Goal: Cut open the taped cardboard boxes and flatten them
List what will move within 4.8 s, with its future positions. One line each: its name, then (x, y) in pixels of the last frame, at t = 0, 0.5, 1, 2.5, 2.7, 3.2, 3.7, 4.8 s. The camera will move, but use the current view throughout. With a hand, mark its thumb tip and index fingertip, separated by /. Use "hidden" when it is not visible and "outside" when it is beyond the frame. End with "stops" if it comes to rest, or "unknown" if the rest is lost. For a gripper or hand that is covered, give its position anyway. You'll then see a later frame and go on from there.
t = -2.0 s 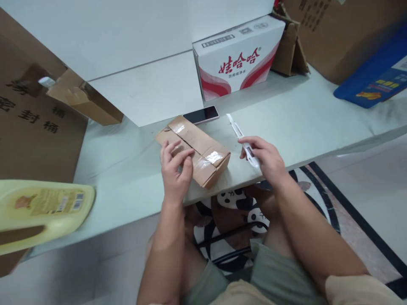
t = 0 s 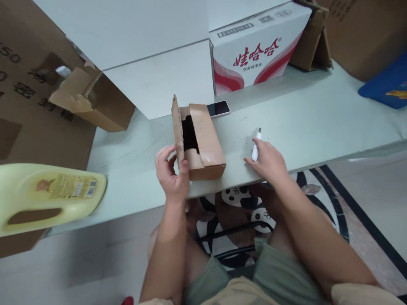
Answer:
small taped cardboard box: (199, 142) (193, 144) (221, 138) (187, 147) (181, 140) (237, 110) outside hidden
small taped cardboard box: (97, 100) (97, 100) (97, 100) (97, 100) (97, 100) (97, 100) (97, 100) (69, 124)
left hand: (184, 160)/(175, 149) (160, 156)/(149, 153) (170, 154)/(181, 151) (150, 149)/(160, 149) (142, 149)/(152, 145) (141, 156)/(148, 149) (142, 152)/(148, 149) (104, 173)/(104, 176)
right hand: (246, 156)/(251, 139) (233, 164)/(232, 155) (231, 166)/(230, 145) (249, 144)/(254, 133) (246, 144)/(252, 135) (270, 139)/(276, 145) outside (99, 143)/(74, 121)

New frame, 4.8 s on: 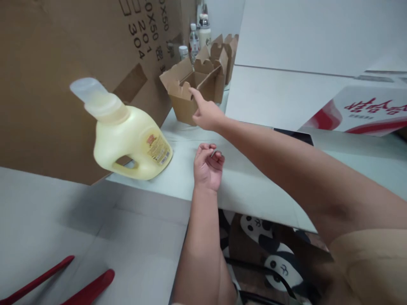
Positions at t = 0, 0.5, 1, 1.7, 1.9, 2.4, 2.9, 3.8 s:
white utility knife: (382, 199) (382, 199) (382, 199) (382, 199) (382, 199) (382, 199) (382, 199) outside
small taped cardboard box: (191, 91) (210, 114) (314, 180) (278, 166) (289, 144) (320, 168) (303, 169) (310, 168)
left hand: (215, 150)/(205, 151) (191, 153)/(187, 155) (269, 151)/(279, 157) (249, 144)/(250, 140) (255, 146)/(256, 154) (284, 164)/(266, 156) (308, 182)/(296, 166) (320, 182)/(303, 165)
right hand: (197, 118)/(191, 91) (238, 122)/(236, 112) (356, 196)/(389, 174) (353, 189)/(330, 180) (355, 203)/(332, 170) (353, 201)/(342, 175) (347, 189)/(339, 179) outside

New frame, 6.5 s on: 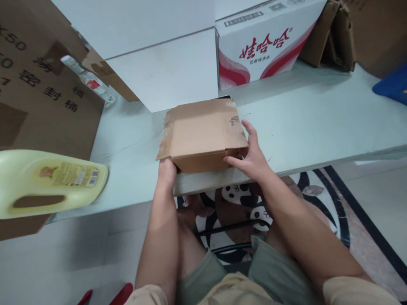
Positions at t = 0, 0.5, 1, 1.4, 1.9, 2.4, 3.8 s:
small taped cardboard box: (203, 136) (209, 145) (193, 148) (187, 135) (209, 125) hidden hidden
right hand: (223, 158)/(240, 120) (250, 137)/(247, 135) (247, 133)/(250, 125) (236, 140)/(238, 141) (241, 146)/(244, 153) unknown

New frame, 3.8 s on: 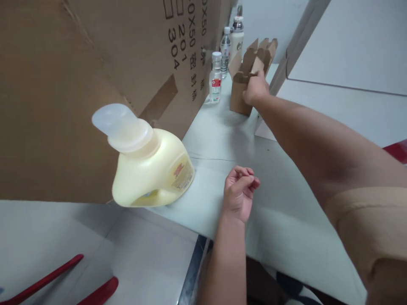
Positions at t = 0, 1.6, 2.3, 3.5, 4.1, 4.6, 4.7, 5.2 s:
small taped cardboard box: hidden outside (394, 215) outside outside outside outside outside
left hand: (256, 179)/(245, 178) (384, 217)/(339, 184) (302, 184)/(293, 179) outside outside outside outside outside

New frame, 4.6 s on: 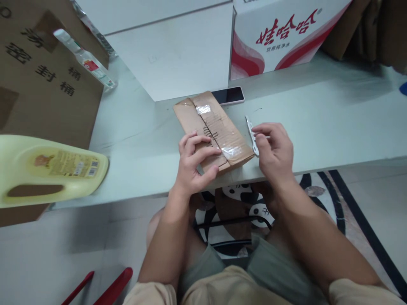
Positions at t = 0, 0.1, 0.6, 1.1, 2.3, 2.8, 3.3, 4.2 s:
white utility knife: (252, 136) (252, 136) (254, 132) hidden (306, 195) (263, 133) (255, 133) (255, 133)
small taped cardboard box: (213, 133) (214, 133) (215, 133) (212, 133) (213, 132) (207, 132) (199, 124) (190, 114)
left hand: (217, 165)/(220, 154) (217, 165)/(219, 153) (224, 171)/(220, 152) (225, 171)/(218, 153) (225, 171)/(213, 147) (216, 165)/(199, 139) unknown
right hand: (256, 135)/(247, 133) (255, 139)/(257, 130) (259, 138)/(249, 136) unknown

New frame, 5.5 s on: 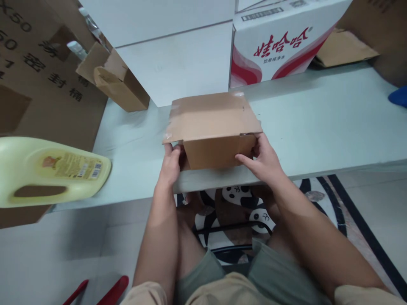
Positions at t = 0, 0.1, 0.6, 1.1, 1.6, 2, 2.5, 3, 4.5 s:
small taped cardboard box: (213, 130) (212, 129) (217, 141) (204, 151) (199, 137) (240, 116) outside (334, 47) (334, 47)
small taped cardboard box: (116, 80) (116, 80) (116, 80) (116, 80) (116, 80) (116, 80) (116, 80) (116, 80) (187, 157)
right hand: (236, 155)/(243, 136) (239, 153)/(245, 136) (259, 134)/(255, 134) (261, 132)/(256, 142) (244, 146)/(243, 148) (279, 146)/(278, 148) outside (311, 106)/(313, 107) (199, 171)/(191, 178)

